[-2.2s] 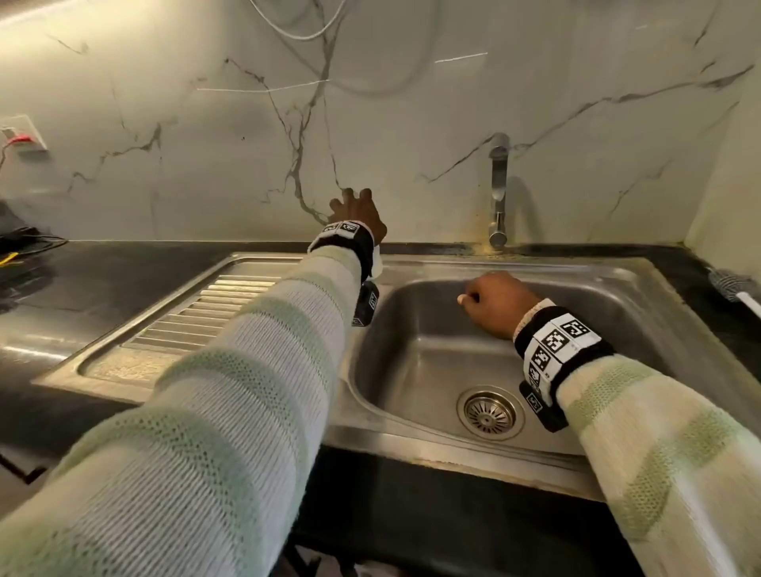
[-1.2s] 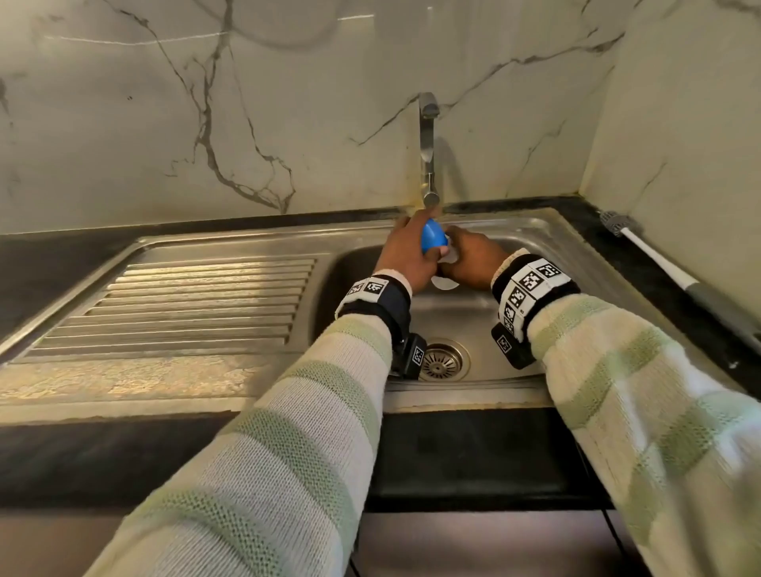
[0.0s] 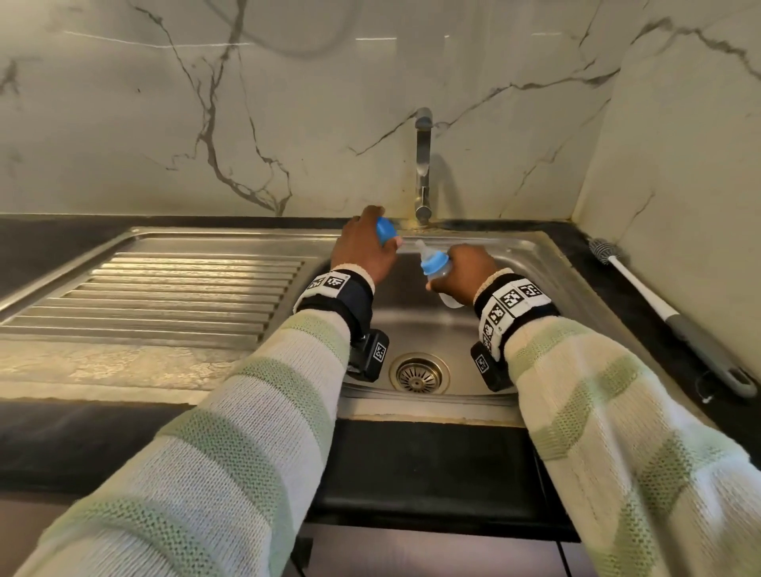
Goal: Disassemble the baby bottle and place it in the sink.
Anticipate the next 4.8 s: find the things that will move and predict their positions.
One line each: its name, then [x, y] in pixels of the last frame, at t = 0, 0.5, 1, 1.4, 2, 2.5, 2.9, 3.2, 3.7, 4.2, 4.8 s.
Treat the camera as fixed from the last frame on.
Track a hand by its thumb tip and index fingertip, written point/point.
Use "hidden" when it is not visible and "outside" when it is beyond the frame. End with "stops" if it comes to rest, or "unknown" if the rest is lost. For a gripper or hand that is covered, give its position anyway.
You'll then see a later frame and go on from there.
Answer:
clear baby bottle body: [446, 288] [434, 288] [434, 292] [435, 290] [426, 276] [430, 273] [430, 275] [424, 278] [423, 277] [439, 288] [440, 300]
blue dome bottle cap: [384, 231] [375, 288] [369, 330] hidden hidden hidden hidden hidden hidden [374, 324] [374, 324]
blue bottle screw ring: [435, 263] [426, 263] [427, 268] [428, 269] [417, 248] [415, 258] [419, 250] [410, 259] [412, 255] [385, 255] hidden
clear silicone bottle nipple: [423, 249] [418, 247] [420, 254] [420, 255] [407, 234] [398, 240] [405, 237] [394, 239] [400, 233] [381, 244] [394, 257]
left hand: [397, 240]/[382, 213] [376, 289]/[371, 276] [367, 322]/[367, 309] [371, 328]/[368, 318] [420, 250]/[412, 233] [428, 234]/[409, 250] [416, 249]/[414, 235] [420, 232]/[401, 250] [420, 241]/[416, 245] [401, 251]/[376, 243] [411, 271]/[395, 270]
right hand: [426, 286]/[443, 268] [415, 281]/[432, 263] [416, 289]/[434, 275] [417, 290]/[433, 274] [408, 267]/[413, 253] [410, 278]/[414, 258] [409, 275]/[416, 262] [403, 282]/[412, 257] [404, 275]/[413, 256] [431, 288]/[439, 272] [442, 295]/[437, 283]

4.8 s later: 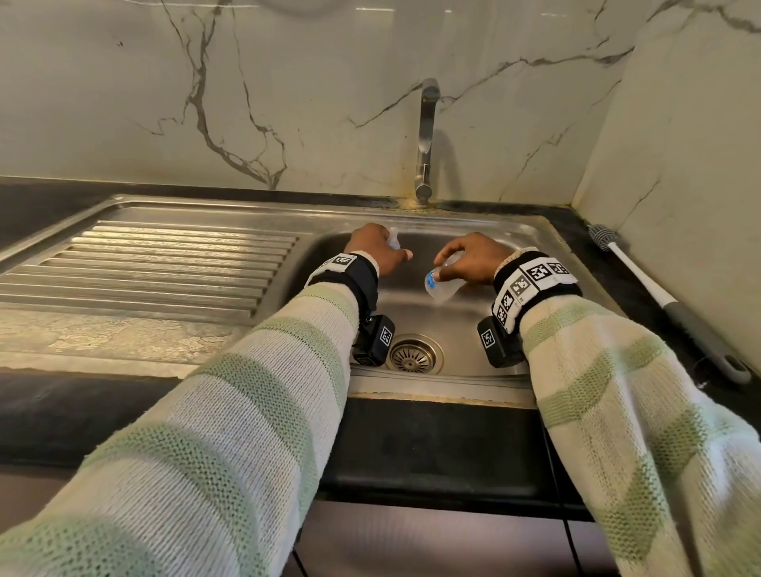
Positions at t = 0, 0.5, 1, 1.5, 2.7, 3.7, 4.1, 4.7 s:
clear baby bottle body: [442, 282] [464, 303] [467, 306] stops
blue bottle screw ring: hidden hidden hidden hidden [412, 247] hidden hidden [404, 303]
clear silicone bottle nipple: [394, 238] [411, 256] [412, 261] [415, 263] [429, 250] [442, 248] [446, 247] [443, 279]
left hand: [411, 253]/[394, 251] [422, 273]/[406, 270] [423, 278]/[408, 273] [424, 279]/[409, 269] [429, 263]/[433, 249] [407, 283]/[395, 269] [399, 296]/[388, 290] [403, 307]/[395, 293]
right hand: [441, 278]/[436, 265] [467, 305]/[459, 289] [468, 312]/[458, 299] [452, 285]/[453, 260] [429, 246]/[424, 249] [440, 300]/[445, 302] [441, 256]/[450, 263] [439, 278]/[451, 280]

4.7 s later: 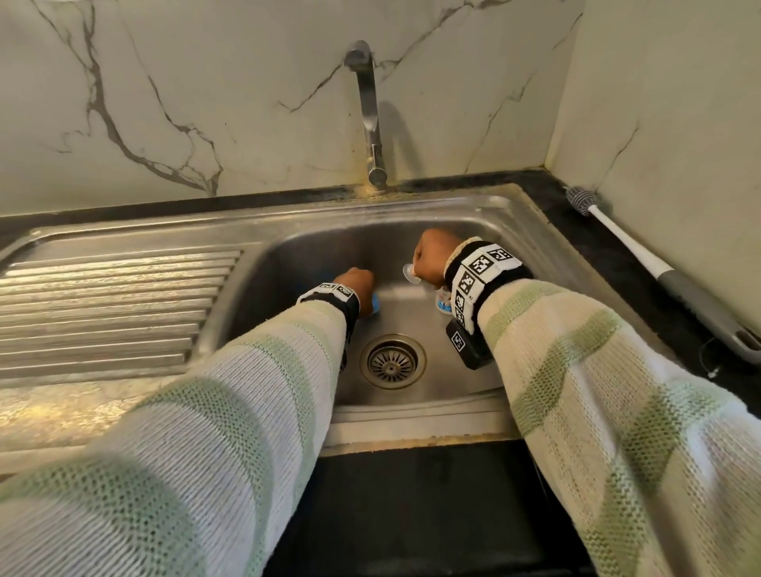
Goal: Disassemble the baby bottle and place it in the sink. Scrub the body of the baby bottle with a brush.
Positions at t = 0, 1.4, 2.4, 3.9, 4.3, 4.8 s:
clear silicone bottle nipple: [411, 272] [398, 304] [405, 311] stops
grey and white bottle brush: [658, 268] [658, 268] [658, 268] hidden [639, 239] [571, 187]
left hand: [375, 307]/[365, 292] [363, 268]/[360, 275] [362, 263]/[353, 261] [382, 265]/[376, 275] [379, 264]/[385, 271] [380, 263]/[379, 276]
right hand: [407, 272]/[421, 272] [401, 305]/[402, 285] [408, 254]/[409, 252] [525, 193]/[542, 195] [630, 224]/[647, 226] [548, 200]/[552, 196]

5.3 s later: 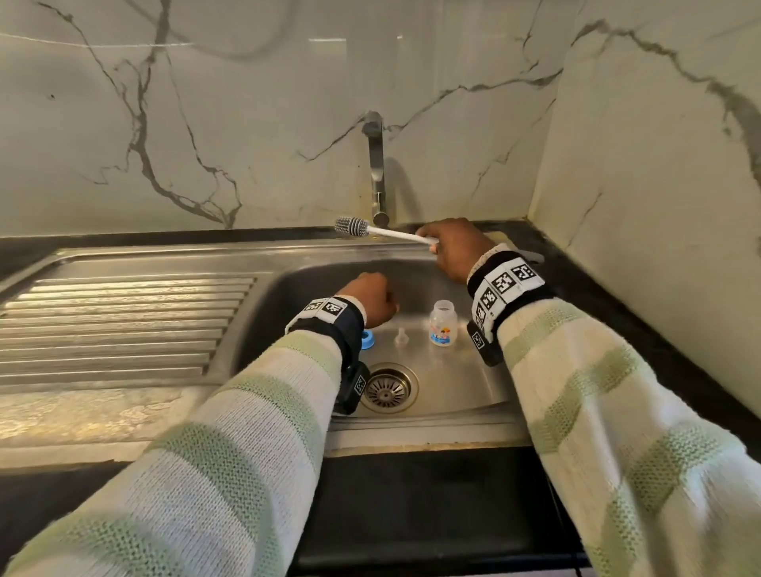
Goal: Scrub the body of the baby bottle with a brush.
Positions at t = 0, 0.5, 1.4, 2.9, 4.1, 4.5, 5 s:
clear baby bottle body: [442, 325] [444, 326] [318, 281] [325, 296] [320, 282] [325, 276] [325, 275]
grey and white bottle brush: [442, 244] [442, 251] [436, 264] [416, 265] [409, 284] [417, 267] [415, 272]
left hand: [392, 303]/[384, 307] [449, 325]/[433, 303] [333, 264]/[320, 266] [313, 274]/[319, 290] [309, 250]/[312, 271] [310, 259]/[321, 280] [309, 249]/[311, 268]
right hand: [438, 251]/[421, 240] [437, 261]/[421, 245] [428, 268]/[414, 261] [410, 272]/[383, 264] [399, 284]/[375, 277] [414, 274]/[382, 262] [413, 276]/[384, 264]

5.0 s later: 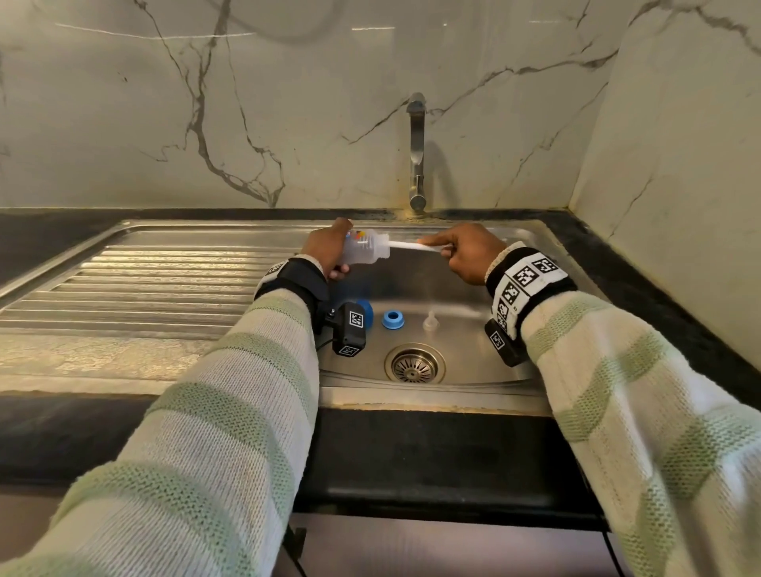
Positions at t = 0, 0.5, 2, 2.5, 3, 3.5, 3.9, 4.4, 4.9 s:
grey and white bottle brush: [451, 250] [452, 258] [445, 262] [462, 233] [461, 225] [463, 243] stops
left hand: [348, 223]/[349, 242] [344, 226]/[348, 245] [340, 215]/[347, 236] [333, 222]/[336, 237] [332, 233]/[345, 253] [327, 206]/[344, 240] [336, 213]/[348, 228] [337, 212]/[351, 229] [339, 204]/[348, 219]
right hand: [449, 253]/[420, 241] [451, 256]/[423, 248] [437, 260]/[415, 252] [455, 242]/[432, 233] [464, 238]/[430, 223] [455, 244]/[428, 235] [442, 244]/[433, 250] [445, 248]/[443, 262] [444, 245]/[447, 261]

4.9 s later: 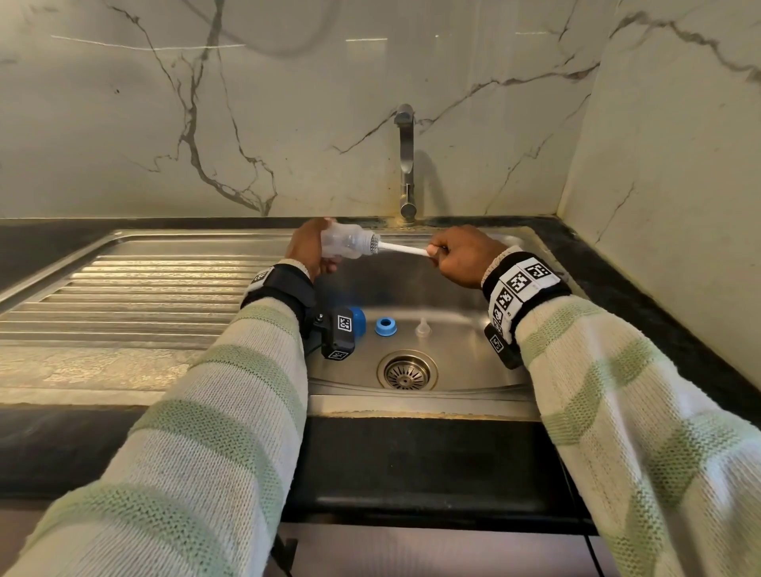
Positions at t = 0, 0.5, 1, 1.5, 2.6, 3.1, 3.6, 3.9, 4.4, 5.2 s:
clear baby bottle body: [348, 242] [349, 249] [350, 250] [354, 241] [336, 232] [339, 243] [342, 240] [341, 242] [346, 236] [348, 236]
grey and white bottle brush: [449, 256] [458, 257] [459, 256] [454, 258] [456, 237] [443, 252] [448, 250] [444, 255] [449, 245] [449, 247]
left hand: [328, 213]/[338, 228] [328, 222]/[344, 244] [329, 226]/[348, 249] [337, 217]/[341, 226] [322, 223]/[337, 231] [327, 235]/[341, 240] [334, 235]/[341, 239] [335, 234]/[341, 239] [334, 226]/[344, 232] [337, 223]/[345, 227]
right hand: [432, 252]/[436, 268] [433, 255]/[436, 268] [432, 254]/[436, 269] [431, 248]/[442, 267] [439, 232]/[436, 239] [422, 245]/[418, 245] [423, 243]/[421, 243] [425, 242]/[423, 245] [427, 238]/[426, 238] [428, 238]/[427, 238]

